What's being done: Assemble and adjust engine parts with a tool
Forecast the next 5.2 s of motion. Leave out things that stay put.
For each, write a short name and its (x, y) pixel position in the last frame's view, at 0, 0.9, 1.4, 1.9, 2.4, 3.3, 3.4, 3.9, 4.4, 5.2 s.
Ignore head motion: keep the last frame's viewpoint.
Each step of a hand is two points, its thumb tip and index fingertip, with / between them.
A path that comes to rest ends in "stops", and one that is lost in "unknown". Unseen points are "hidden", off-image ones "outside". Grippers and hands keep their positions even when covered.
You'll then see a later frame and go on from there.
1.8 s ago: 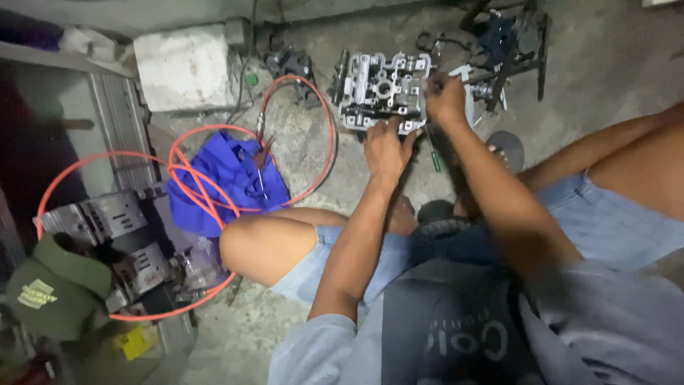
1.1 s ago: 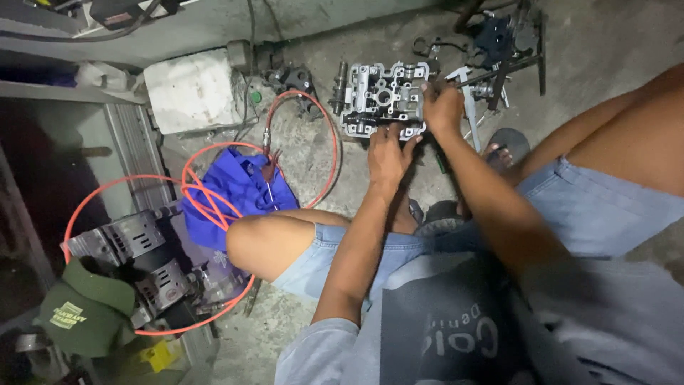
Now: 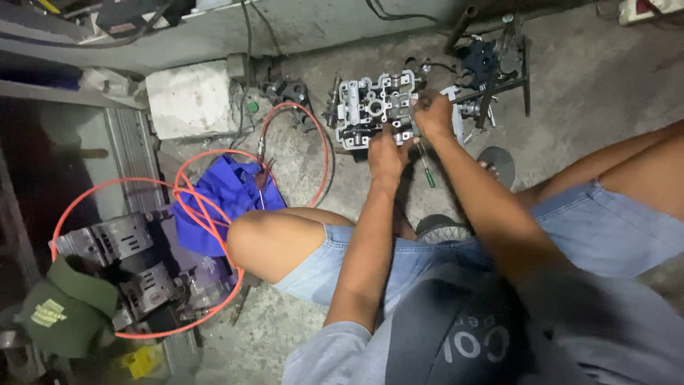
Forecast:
small flat gray metal tool: (422, 102) (423, 97) (420, 86) (423, 82) (423, 99) (430, 127) (435, 109) (422, 90) (424, 100) (420, 84)
right hand: (417, 100)/(420, 95) (414, 101)/(422, 97) (414, 87)/(422, 97) (408, 84)/(421, 96) (407, 97)/(425, 93) (426, 124)/(435, 124) (432, 113)/(430, 109) (409, 89)/(421, 90) (421, 97)/(424, 93) (413, 88)/(425, 96)

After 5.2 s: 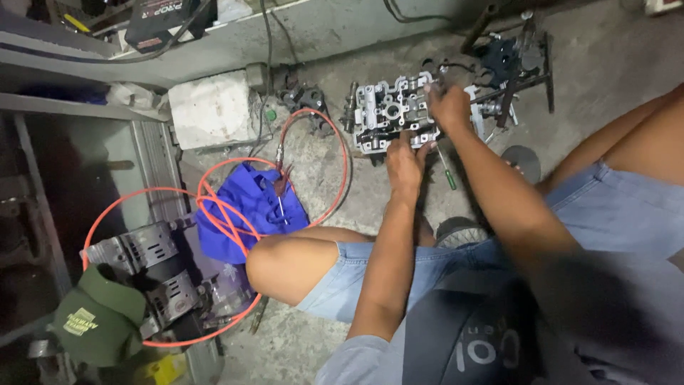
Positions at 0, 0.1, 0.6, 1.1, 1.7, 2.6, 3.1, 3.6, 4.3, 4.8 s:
small flat gray metal tool: (437, 87) (441, 102) (440, 102) (445, 112) (447, 123) (438, 127) (435, 130) (428, 135) (433, 95) (434, 82)
left hand: (432, 143)/(412, 137) (434, 144)/(414, 138) (435, 142)/(414, 137) (432, 141)/(408, 132) (427, 144)/(408, 133) (385, 143)/(389, 148) (379, 146)/(385, 153) (382, 147)/(382, 153) (385, 144)/(383, 151) (387, 141)/(374, 147)
right hand: (430, 91)/(442, 98) (431, 103)/(437, 97) (427, 107)/(437, 98) (430, 113)/(441, 96) (439, 125)/(446, 120) (432, 125)/(441, 122) (428, 130)/(437, 128) (431, 118)/(443, 122) (417, 96)/(433, 96) (420, 80)/(433, 80)

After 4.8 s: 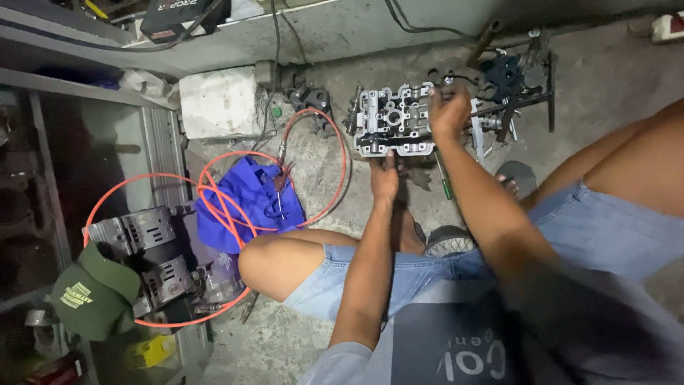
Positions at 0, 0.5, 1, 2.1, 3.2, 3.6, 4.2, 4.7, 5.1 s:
small flat gray metal tool: (442, 94) (438, 86) (434, 86) (433, 90) (440, 113) (439, 122) (434, 138) (434, 105) (440, 106)
right hand: (429, 91)/(442, 92) (434, 83)/(456, 71) (425, 88)/(441, 77) (422, 88)/(459, 76) (429, 118)/(450, 118) (427, 122)/(449, 122) (425, 139)/(440, 143) (423, 107)/(442, 112) (432, 110)/(446, 113)

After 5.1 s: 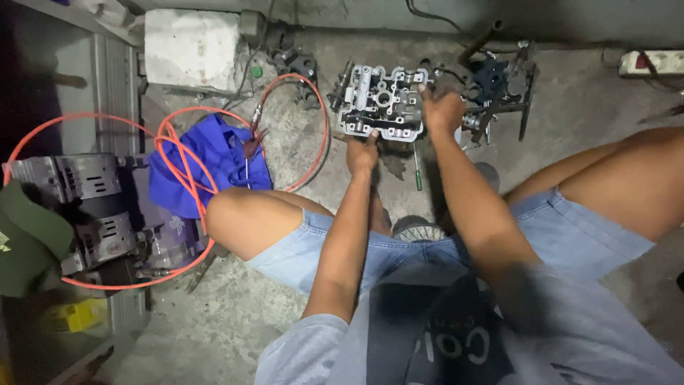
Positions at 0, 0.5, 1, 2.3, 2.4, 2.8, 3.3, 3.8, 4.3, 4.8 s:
small flat gray metal tool: (431, 90) (430, 85) (426, 91) (421, 106) (423, 102) (425, 98) (431, 92) (425, 122) (419, 121) (407, 147)
right hand: (423, 92)/(435, 98) (421, 85)/(448, 82) (413, 92)/(438, 92) (412, 106)/(429, 109) (408, 102)/(425, 104) (417, 100)/(431, 105) (421, 91)/(431, 96) (416, 120)/(434, 124) (411, 122)/(421, 135) (403, 133)/(416, 140)

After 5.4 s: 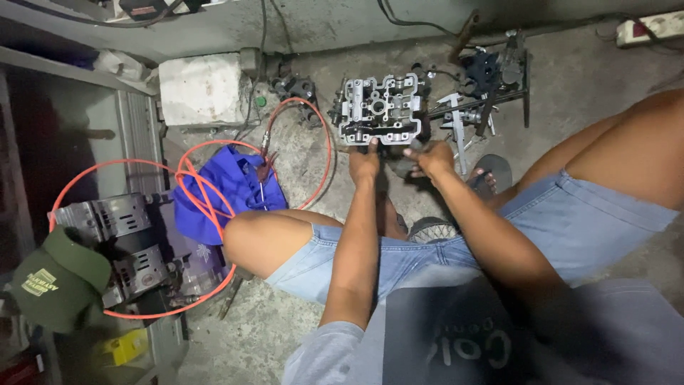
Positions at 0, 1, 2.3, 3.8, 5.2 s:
small flat gray metal tool: (414, 152) (405, 147) (394, 145) (392, 140) (401, 149)
left hand: (374, 140)/(359, 146) (372, 143)/(356, 148) (370, 138)/(357, 143) (378, 132)/(384, 145) (402, 152)/(398, 147)
right hand: (405, 151)/(419, 152) (402, 134)/(420, 136) (395, 137)/(412, 135) (392, 131)/(412, 127) (404, 136)/(411, 135)

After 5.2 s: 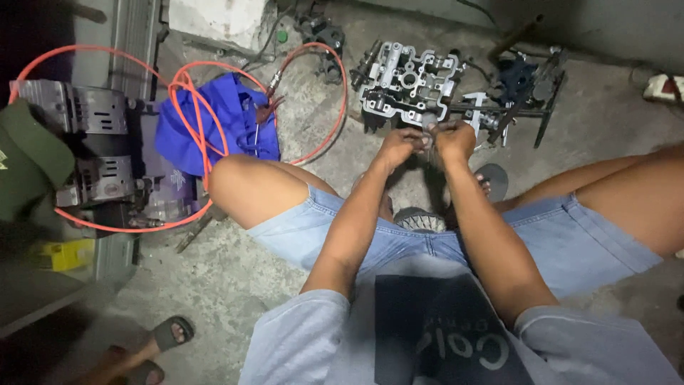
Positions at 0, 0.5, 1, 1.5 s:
small flat gray metal tool: (427, 138) (404, 135) (403, 129) (400, 129)
left hand: (430, 142)/(426, 135) (411, 117)/(404, 125) (403, 115)/(401, 129) (405, 112)/(401, 128)
right hand: (434, 126)/(440, 127) (407, 123)/(415, 123) (409, 121)/(431, 103) (404, 118)/(441, 103)

